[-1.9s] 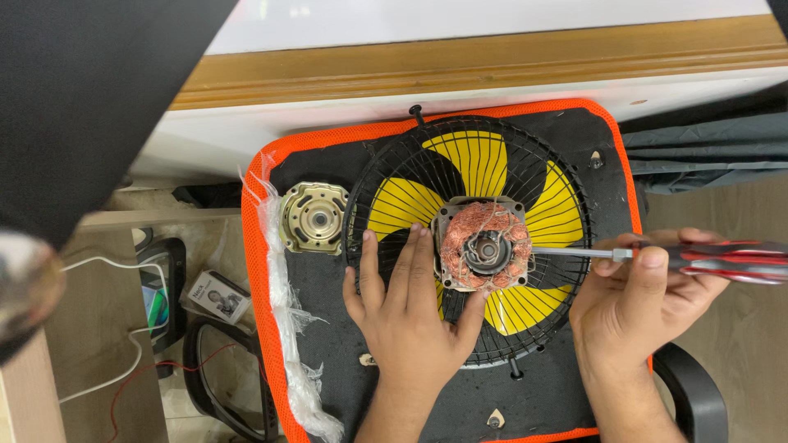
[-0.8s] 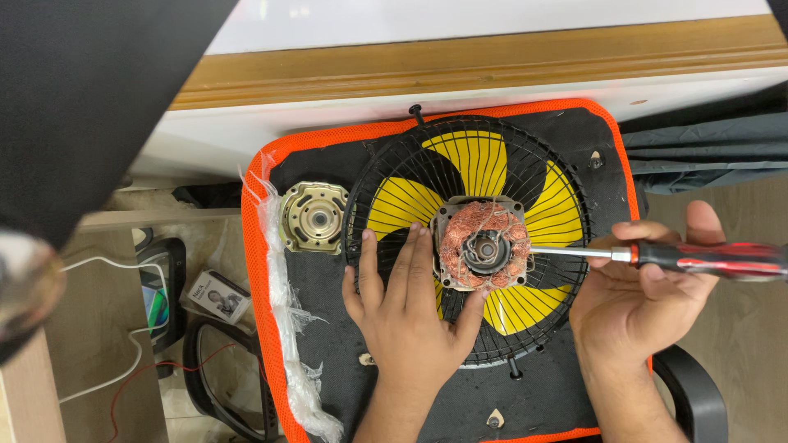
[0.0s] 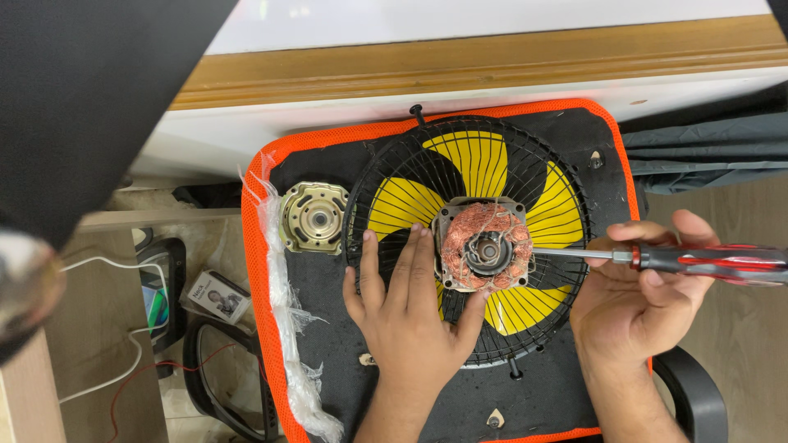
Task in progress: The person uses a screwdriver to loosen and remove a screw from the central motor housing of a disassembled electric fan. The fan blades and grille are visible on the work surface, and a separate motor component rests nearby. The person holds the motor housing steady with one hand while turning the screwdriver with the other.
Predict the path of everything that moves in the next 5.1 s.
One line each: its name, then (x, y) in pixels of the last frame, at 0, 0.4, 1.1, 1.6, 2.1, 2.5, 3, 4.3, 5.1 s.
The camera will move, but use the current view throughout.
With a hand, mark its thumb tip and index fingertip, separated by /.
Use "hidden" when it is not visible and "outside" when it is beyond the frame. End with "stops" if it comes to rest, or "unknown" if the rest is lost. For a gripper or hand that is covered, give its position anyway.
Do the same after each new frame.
right hand: (652, 272)/(673, 230) (644, 256)/(664, 246) (650, 256)/(672, 240) (654, 266)/(675, 230) (659, 279)/(666, 242) (649, 280)/(668, 240) (643, 258)/(663, 244) (639, 259)/(649, 260) (649, 260)/(673, 241)

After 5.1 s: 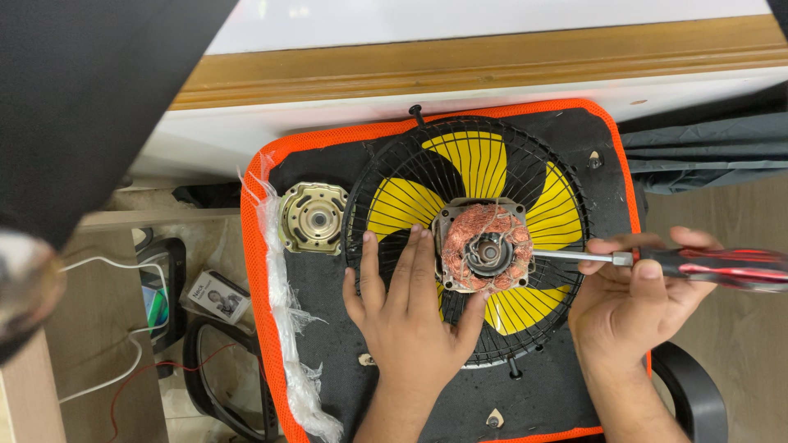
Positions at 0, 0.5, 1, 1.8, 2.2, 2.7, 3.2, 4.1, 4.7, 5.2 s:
right hand: (648, 260)/(672, 242) (646, 270)/(670, 243) (645, 277)/(674, 237) (640, 265)/(673, 242) (639, 263)/(673, 240) (645, 263)/(675, 239) (639, 266)/(674, 239) (639, 267)/(669, 242) (645, 272)/(667, 249) (643, 264)/(668, 245)

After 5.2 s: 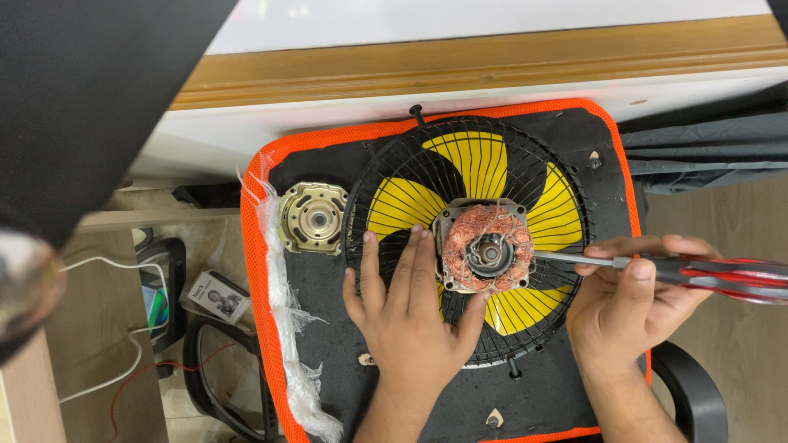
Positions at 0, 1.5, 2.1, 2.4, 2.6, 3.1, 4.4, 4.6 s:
right hand: (643, 264)/(669, 246) (647, 270)/(669, 246) (644, 272)/(668, 247) (643, 265)/(665, 251) (646, 272)/(667, 252) (635, 265)/(674, 244) (637, 280)/(667, 247) (635, 276)/(669, 253)

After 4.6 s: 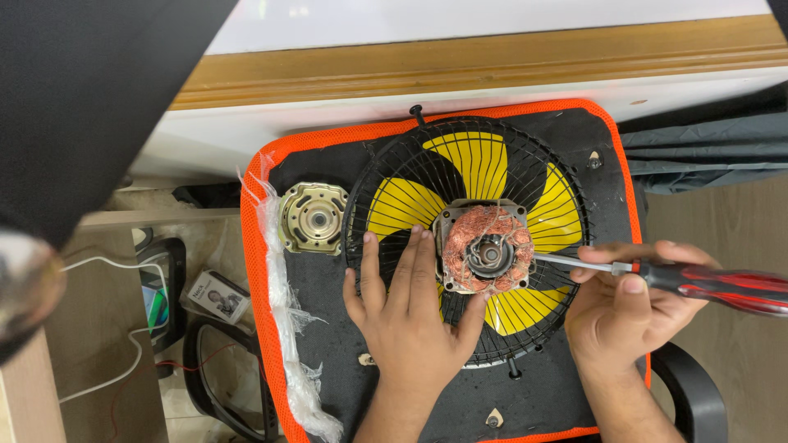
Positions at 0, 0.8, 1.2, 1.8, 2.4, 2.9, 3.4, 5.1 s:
right hand: (635, 276)/(668, 253) (653, 281)/(664, 251) (649, 273)/(661, 257) (651, 276)/(665, 250) (649, 271)/(667, 250) (669, 293)/(677, 236) (651, 275)/(670, 255) (648, 276)/(674, 243)

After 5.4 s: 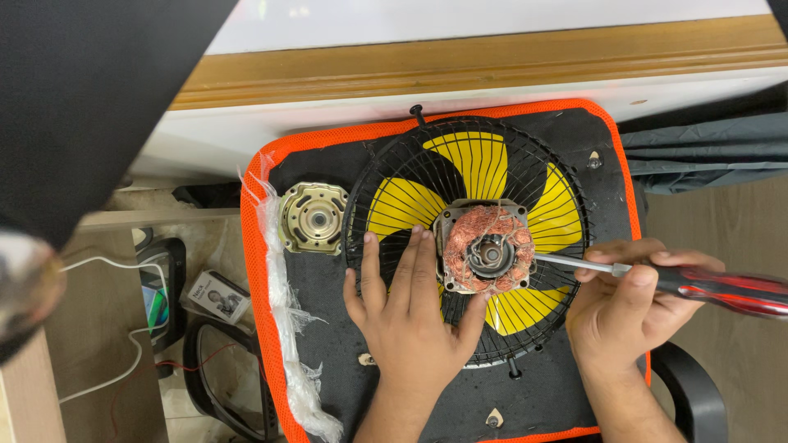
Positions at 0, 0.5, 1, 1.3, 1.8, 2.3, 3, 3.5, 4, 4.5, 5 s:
right hand: (642, 267)/(661, 261) (642, 267)/(671, 248) (649, 267)/(673, 243) (650, 278)/(670, 251) (648, 275)/(670, 249) (645, 271)/(673, 252) (643, 268)/(676, 250) (658, 274)/(676, 247) (644, 282)/(670, 257) (642, 265)/(674, 252) (641, 267)/(673, 248)

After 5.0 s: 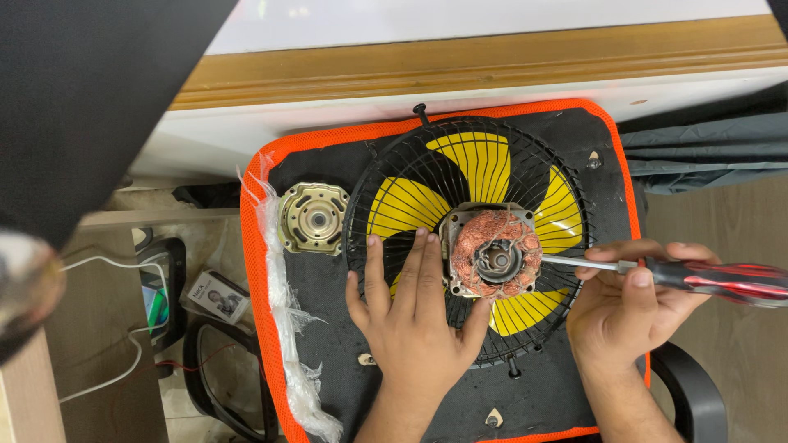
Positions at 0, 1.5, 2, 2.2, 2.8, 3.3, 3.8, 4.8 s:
right hand: (640, 268)/(672, 250) (656, 273)/(667, 258) (646, 272)/(673, 245) (645, 267)/(662, 261) (644, 268)/(665, 258) (648, 273)/(673, 244) (652, 283)/(667, 253) (644, 271)/(664, 255)

